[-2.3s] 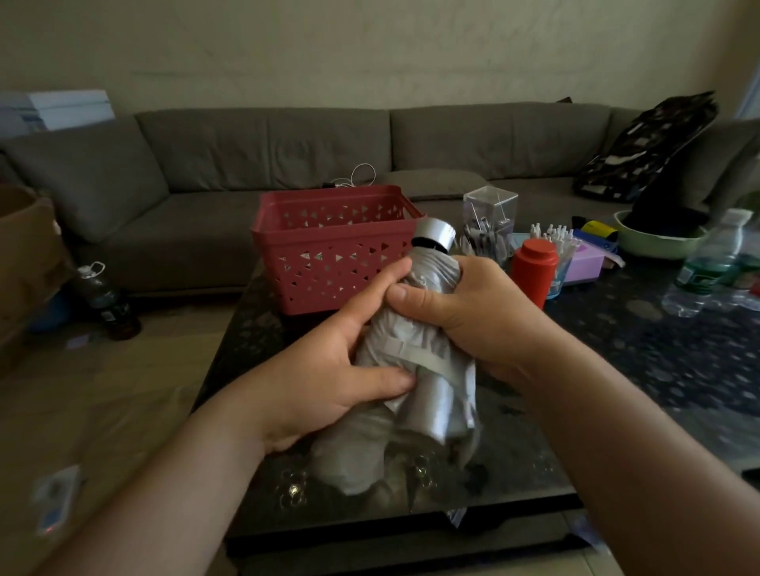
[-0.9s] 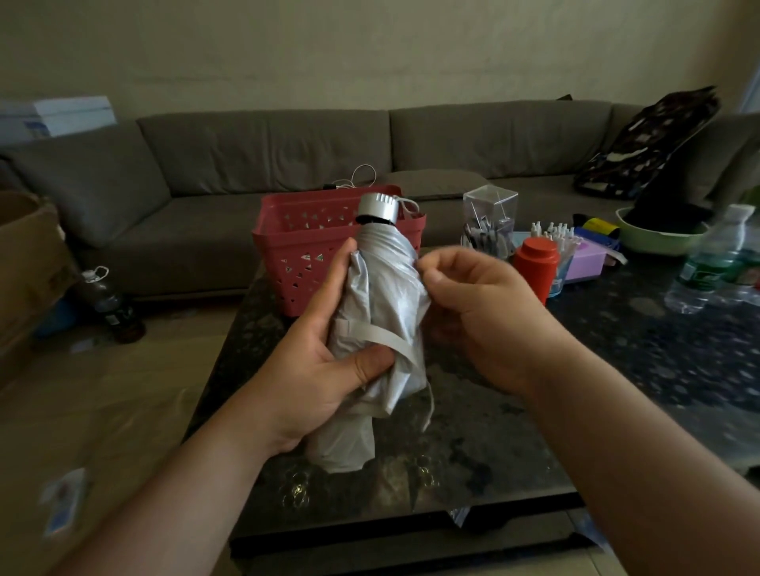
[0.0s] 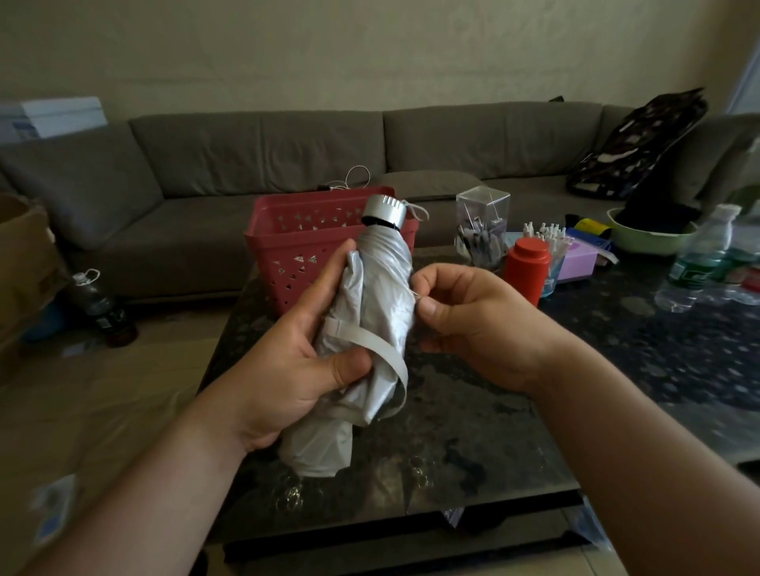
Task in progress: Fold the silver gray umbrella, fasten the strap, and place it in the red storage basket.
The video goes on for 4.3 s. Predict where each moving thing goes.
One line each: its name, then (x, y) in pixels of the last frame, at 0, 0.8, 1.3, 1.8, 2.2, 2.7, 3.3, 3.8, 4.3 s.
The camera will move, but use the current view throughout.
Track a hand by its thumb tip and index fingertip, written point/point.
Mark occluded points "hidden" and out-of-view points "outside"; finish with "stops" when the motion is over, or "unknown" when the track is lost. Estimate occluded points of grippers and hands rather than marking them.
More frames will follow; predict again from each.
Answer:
silver gray folding umbrella: (360, 338) (355, 334) (345, 326) (322, 304) (319, 306) (328, 316) (361, 324) (379, 329) (380, 308)
left hand: (390, 365)/(358, 249) (381, 353)/(348, 241) (372, 334)/(326, 236) (347, 302)/(280, 229) (335, 295)/(272, 239) (366, 313)/(293, 230) (394, 354)/(340, 234) (400, 378)/(365, 232) (402, 320)/(352, 213)
right hand: (413, 314)/(417, 309) (386, 305)/(388, 303) (404, 287)/(418, 295) (349, 356)/(351, 333) (358, 345)/(351, 342) (362, 305)/(356, 282) (379, 314)/(397, 334) (387, 324)/(378, 319) (371, 305)/(410, 300)

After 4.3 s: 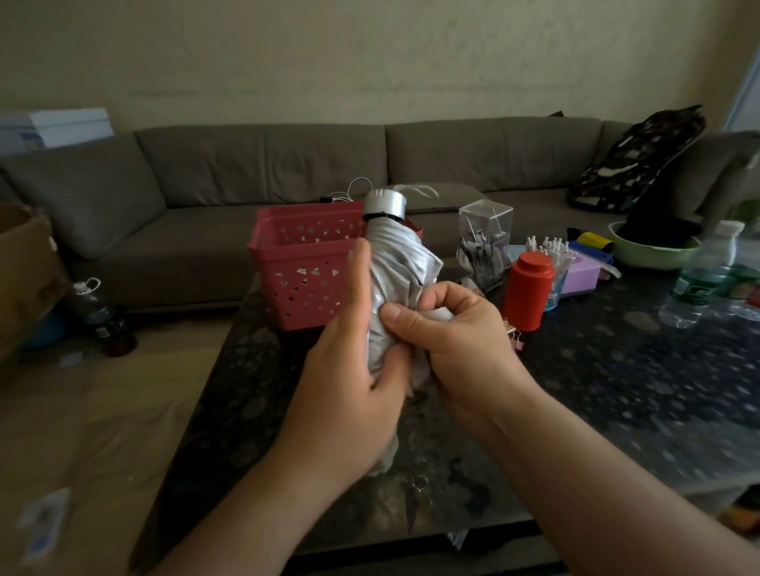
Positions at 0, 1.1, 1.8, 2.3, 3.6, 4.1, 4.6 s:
silver gray folding umbrella: (387, 327) (387, 346) (394, 364) (354, 337) (343, 326) (342, 324) (376, 329)
left hand: (409, 338)/(361, 231) (398, 367)/(398, 274) (421, 397)/(401, 277) (393, 343)/(337, 250) (364, 353)/(335, 250) (363, 350)/(336, 244) (404, 381)/(369, 232)
right hand: (378, 323)/(418, 318) (411, 304)/(409, 294) (419, 302)/(419, 295) (381, 313)/(384, 334) (432, 314)/(425, 308) (435, 301)/(432, 295) (394, 331)/(389, 339)

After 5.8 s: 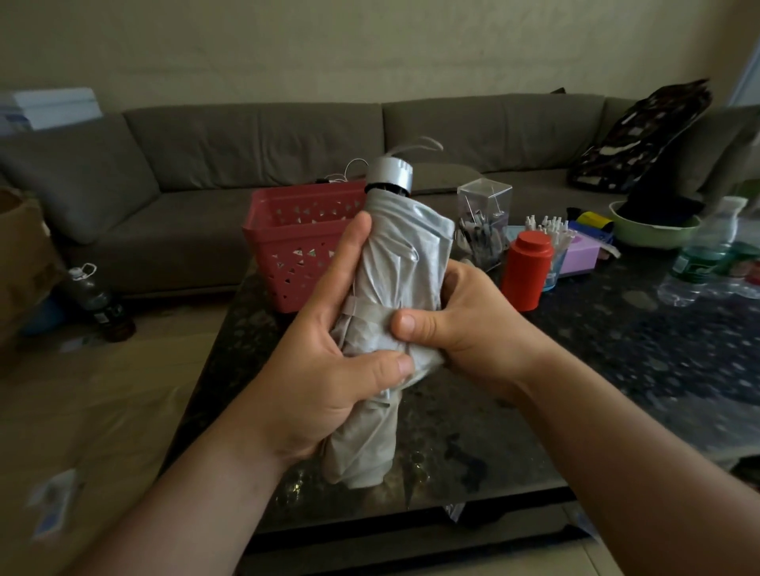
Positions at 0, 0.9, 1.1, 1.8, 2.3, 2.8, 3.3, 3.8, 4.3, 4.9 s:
silver gray folding umbrella: (382, 321) (398, 305) (393, 309) (351, 294) (386, 294) (410, 304) (381, 310) (343, 293) (357, 300) (370, 298)
left hand: (414, 366)/(376, 213) (407, 326)/(386, 228) (417, 326)/(379, 232) (371, 310)/(333, 219) (408, 342)/(371, 208) (434, 354)/(410, 228) (383, 314)/(390, 255) (380, 290)/(337, 214) (374, 327)/(340, 236) (380, 332)/(349, 240)
right hand: (394, 324)/(375, 279) (384, 297)/(390, 262) (381, 300)/(392, 270) (438, 288)/(434, 244) (396, 307)/(387, 280) (408, 311)/(393, 287) (398, 307)/(382, 293) (402, 295)/(406, 269) (404, 261)/(391, 235) (409, 245)/(406, 257)

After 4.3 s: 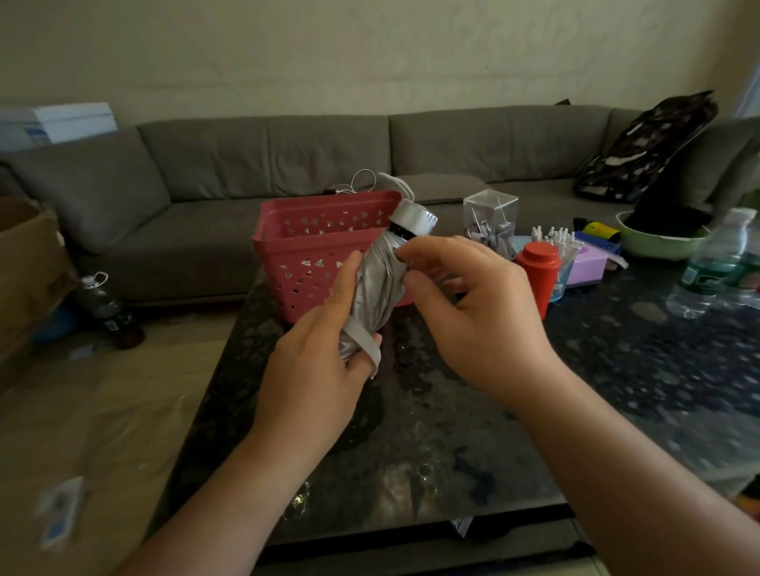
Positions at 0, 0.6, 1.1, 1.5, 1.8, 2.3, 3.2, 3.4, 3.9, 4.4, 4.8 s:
silver gray folding umbrella: (367, 312) (380, 311) (369, 313) (392, 330) (391, 331) (389, 329) (382, 335) (390, 343) (388, 338) (368, 324) (367, 321)
left hand: (383, 339)/(351, 251) (389, 344)/(359, 255) (383, 337)/(361, 251) (406, 365)/(387, 271) (411, 347)/(385, 261) (408, 353)/(364, 252) (408, 344)/(395, 266) (424, 367)/(413, 282) (422, 353)/(406, 271) (393, 318)/(390, 272) (374, 311)/(381, 265)
right hand: (413, 274)/(400, 249) (418, 260)/(415, 271) (393, 275)/(408, 254) (429, 278)/(442, 278) (394, 276)/(429, 263) (398, 291)/(432, 254) (419, 271)/(421, 271) (433, 274)/(433, 282) (422, 278)/(425, 284) (403, 314)/(398, 314) (391, 345)/(390, 332)

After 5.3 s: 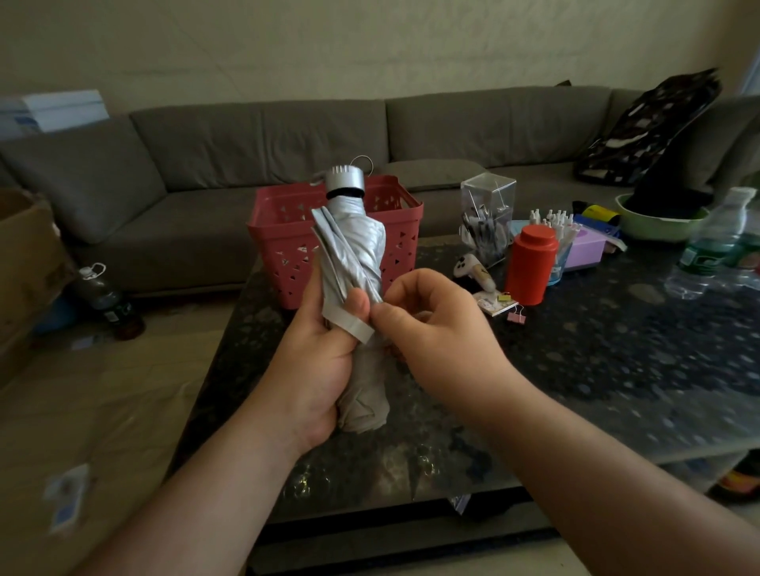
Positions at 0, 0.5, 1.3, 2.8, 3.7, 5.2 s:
silver gray folding umbrella: (357, 300) (354, 306) (327, 298) (360, 298) (358, 313) (359, 309)
left hand: (367, 286)/(355, 234) (381, 297)/(348, 244) (359, 310)/(309, 231) (391, 320)/(357, 241) (392, 308)/(356, 239) (383, 323)/(364, 241)
right hand: (370, 304)/(381, 312) (365, 302)/(371, 327) (337, 332)/(358, 354) (409, 305)/(413, 296) (381, 303)/(390, 275) (389, 301)/(410, 282)

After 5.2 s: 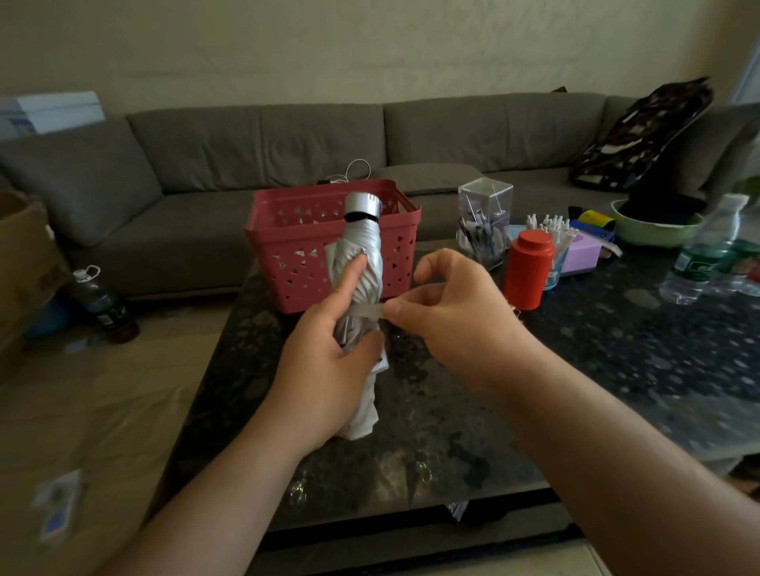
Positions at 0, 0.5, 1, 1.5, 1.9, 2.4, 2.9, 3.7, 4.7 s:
silver gray folding umbrella: (357, 314) (349, 302) (354, 298) (370, 310) (371, 304) (384, 322) (432, 308) (418, 291) (388, 302)
left hand: (381, 327)/(363, 246) (364, 322)/(358, 247) (366, 305)/(354, 233) (390, 312)/(362, 239) (384, 314)/(363, 233) (404, 360)/(388, 243) (443, 346)/(374, 258) (424, 344)/(340, 240) (407, 338)/(340, 255)
right hand: (387, 305)/(409, 286) (389, 307)/(407, 290) (389, 302)/(418, 280) (395, 299)/(427, 277) (384, 295)/(421, 272) (390, 285)/(382, 288) (437, 235)/(410, 256) (423, 236)/(421, 220) (419, 243)/(429, 249)

